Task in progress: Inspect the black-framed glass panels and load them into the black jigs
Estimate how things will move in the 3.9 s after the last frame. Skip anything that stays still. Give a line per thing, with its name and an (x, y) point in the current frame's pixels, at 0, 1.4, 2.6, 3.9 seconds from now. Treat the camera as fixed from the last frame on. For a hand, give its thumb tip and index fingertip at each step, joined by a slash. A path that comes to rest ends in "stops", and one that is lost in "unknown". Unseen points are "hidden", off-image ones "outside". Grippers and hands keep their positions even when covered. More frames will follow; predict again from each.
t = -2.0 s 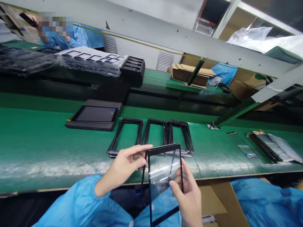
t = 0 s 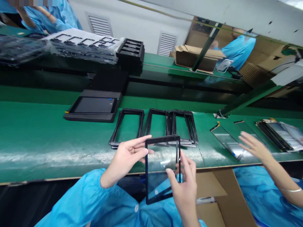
black-bordered glass panel: (163, 169) (163, 167) (161, 171) (174, 170)
black plastic frame: (162, 168) (163, 167) (161, 171) (174, 170)
left hand: (150, 148)/(150, 135) (146, 150)/(147, 143) (156, 159)/(161, 157) (152, 155)/(154, 148)
right hand: (171, 167)/(181, 151) (192, 157)/(184, 162) (179, 162)/(175, 158) (193, 154)/(182, 150)

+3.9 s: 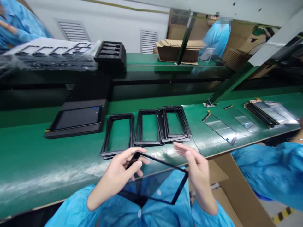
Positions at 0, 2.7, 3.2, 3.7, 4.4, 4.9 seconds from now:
black-bordered glass panel: (154, 178) (83, 97) stops
black plastic frame: (154, 178) (83, 97) stops
black-bordered glass panel: (220, 128) (192, 171) (154, 182) (154, 188) (149, 179) (150, 173)
black plastic frame: (118, 134) (129, 149) (150, 167) (148, 164) (154, 170) (156, 168)
left hand: (144, 159)/(146, 151) (109, 130)/(110, 119) (127, 153)/(129, 141) (129, 155)/(131, 142) (133, 156)/(135, 141) (135, 153)/(136, 139)
right hand: (185, 150)/(175, 147) (201, 161)/(208, 148) (166, 167)/(170, 150) (166, 169)/(169, 152) (165, 166)/(172, 149) (164, 165)/(171, 148)

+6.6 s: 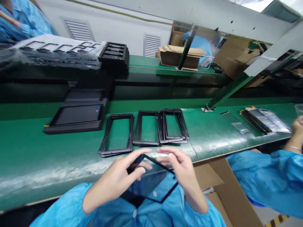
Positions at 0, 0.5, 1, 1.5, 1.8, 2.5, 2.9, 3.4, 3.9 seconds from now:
black-bordered glass panel: (149, 178) (151, 167) (153, 170) (141, 179) (139, 180) (146, 176) (150, 176) (154, 167) (151, 172)
black plastic frame: (149, 178) (151, 167) (153, 170) (141, 179) (139, 180) (146, 176) (150, 176) (154, 167) (151, 172)
left hand: (145, 168)/(150, 150) (136, 154)/(129, 146) (132, 155)/(127, 149) (145, 163)/(151, 161) (147, 164)/(154, 160) (145, 157)/(150, 154) (141, 159)/(147, 154) (137, 155)/(136, 148) (149, 160)/(155, 157)
right hand: (166, 154)/(161, 151) (180, 151)/(175, 162) (180, 158)/(176, 157) (174, 162)/(172, 162) (169, 161)/(168, 161) (174, 151)/(165, 153) (172, 151)/(166, 165) (189, 152)/(178, 148) (173, 160)/(171, 159)

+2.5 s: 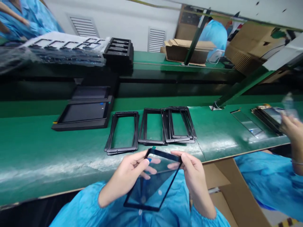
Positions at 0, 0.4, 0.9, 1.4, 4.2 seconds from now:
black-bordered glass panel: (153, 179) (154, 182) (160, 170) (158, 174) (94, 79)
black plastic frame: (153, 179) (154, 182) (160, 170) (158, 174) (94, 79)
black-bordered glass panel: hidden hidden (229, 131) (229, 131) (239, 161)
black plastic frame: (123, 131) (123, 131) (123, 131) (123, 131) (148, 156)
left hand: (150, 157)/(155, 154) (147, 159)/(152, 154) (143, 155)/(141, 147) (155, 160)/(161, 157) (133, 136)/(133, 124)
right hand: (181, 152)/(171, 153) (179, 151)/(172, 165) (196, 153)/(184, 148) (180, 161)/(177, 159) (244, 167)/(248, 157)

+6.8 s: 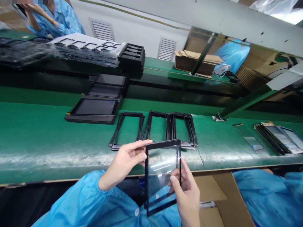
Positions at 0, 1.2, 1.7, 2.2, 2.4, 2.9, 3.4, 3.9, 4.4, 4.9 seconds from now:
black-bordered glass panel: (163, 178) (163, 175) (162, 175) (161, 173) (162, 172) (160, 181) (160, 182) (158, 168) (157, 167) (157, 179)
black plastic frame: (162, 175) (160, 172) (160, 171) (160, 172) (160, 172) (160, 181) (160, 182) (158, 168) (157, 167) (157, 179)
left hand: (149, 153)/(152, 142) (149, 150)/(151, 139) (149, 150)/(151, 139) (148, 150)/(150, 138) (149, 150)/(150, 138) (146, 160)/(149, 148) (145, 157)/(151, 151) (146, 148)/(145, 143) (144, 148)/(141, 143) (157, 161)/(162, 160)
right hand: (174, 173)/(181, 159) (172, 171)/(179, 157) (173, 172)/(180, 157) (171, 171)/(179, 157) (172, 173)/(179, 158) (182, 154)/(178, 153) (180, 154)/(177, 154) (191, 155)/(182, 161) (193, 160)/(183, 157) (185, 168)/(182, 166)

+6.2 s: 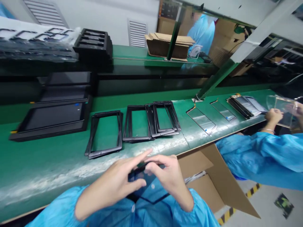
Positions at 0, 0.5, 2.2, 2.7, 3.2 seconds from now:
black-bordered glass panel: (149, 183) (143, 164) (37, 118) (41, 119) (43, 118)
black plastic frame: (149, 183) (143, 164) (37, 118) (41, 119) (43, 118)
left hand: (141, 178)/(149, 149) (123, 153)/(121, 141) outside (54, 131)/(61, 125) (98, 115)/(96, 114)
right hand: (148, 162)/(145, 164) (172, 149)/(168, 146) unknown

